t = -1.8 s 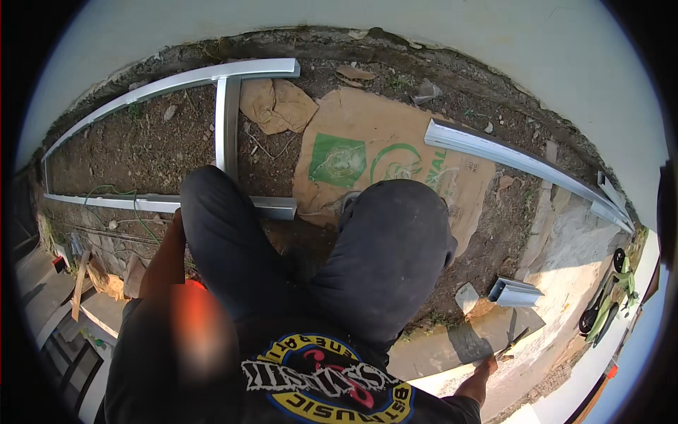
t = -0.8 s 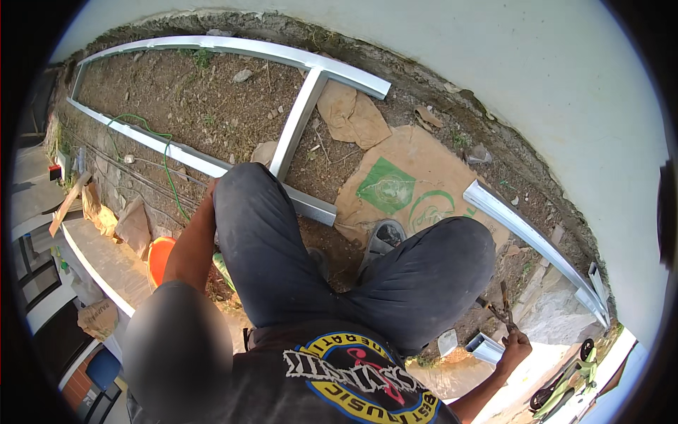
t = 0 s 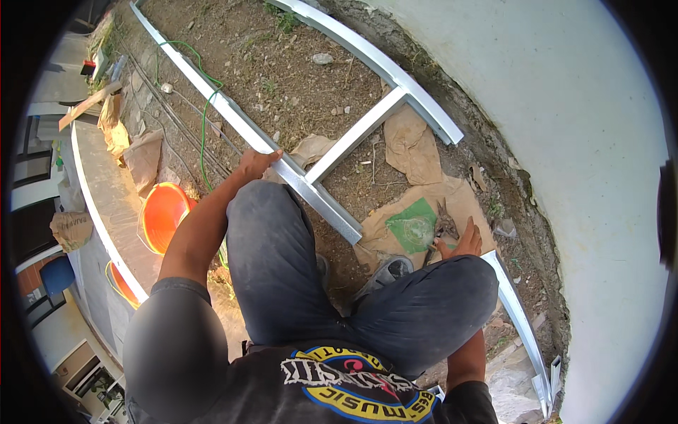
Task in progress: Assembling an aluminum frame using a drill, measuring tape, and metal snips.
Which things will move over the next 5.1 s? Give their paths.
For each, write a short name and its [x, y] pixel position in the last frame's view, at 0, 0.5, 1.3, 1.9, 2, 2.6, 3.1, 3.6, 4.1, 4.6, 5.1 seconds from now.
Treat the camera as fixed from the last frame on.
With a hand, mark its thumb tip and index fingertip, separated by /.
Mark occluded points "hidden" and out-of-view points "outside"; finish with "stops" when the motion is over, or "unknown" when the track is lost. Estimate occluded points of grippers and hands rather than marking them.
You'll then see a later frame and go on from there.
metal snips: [442, 228] [444, 220] [474, 197] [432, 147] [430, 149] [411, 150] [322, 148] [317, 161] [316, 172] [342, 82] [388, 94]
long aluminum frame with crossbars: [356, 136] [356, 136] [356, 136] [356, 136] [356, 136] [356, 136] [379, 124] [389, 120] [380, 128] [369, 145] [370, 146]
left hand: [283, 151]/[271, 162] [286, 154]/[275, 156] [281, 151]/[271, 161] [422, 157]/[401, 147] [420, 157]/[397, 145] [338, 99]/[315, 108] [264, 129]/[254, 147] [264, 128]/[259, 143] stops
right hand: [445, 239]/[469, 222] [438, 247]/[459, 230] [465, 214]/[467, 194] [416, 191]/[420, 155] [414, 195]/[417, 159] [411, 193]/[417, 157] [350, 157]/[334, 141] [329, 157]/[335, 156] [328, 161]/[331, 160] [354, 78]/[356, 80] [400, 103]/[393, 88]

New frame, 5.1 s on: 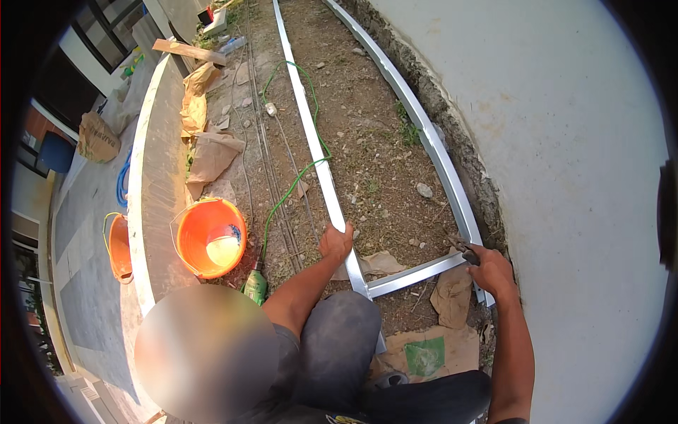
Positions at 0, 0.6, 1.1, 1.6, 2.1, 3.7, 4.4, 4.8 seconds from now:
metal snips: [464, 252] [451, 318] [444, 289] [438, 284] [442, 293] [395, 293] [442, 312] [456, 334]
long aluminum frame with crossbars: [415, 275] [404, 276] [429, 274] [428, 274] [425, 272] [448, 263] [425, 273] [426, 273]
right hand: [472, 266]/[471, 251] [463, 306]/[457, 308] [452, 282]/[447, 284] [442, 275]/[441, 278] [435, 292]/[440, 289] [413, 292]/[411, 290] [452, 334]/[455, 314] [464, 330]/[460, 328]

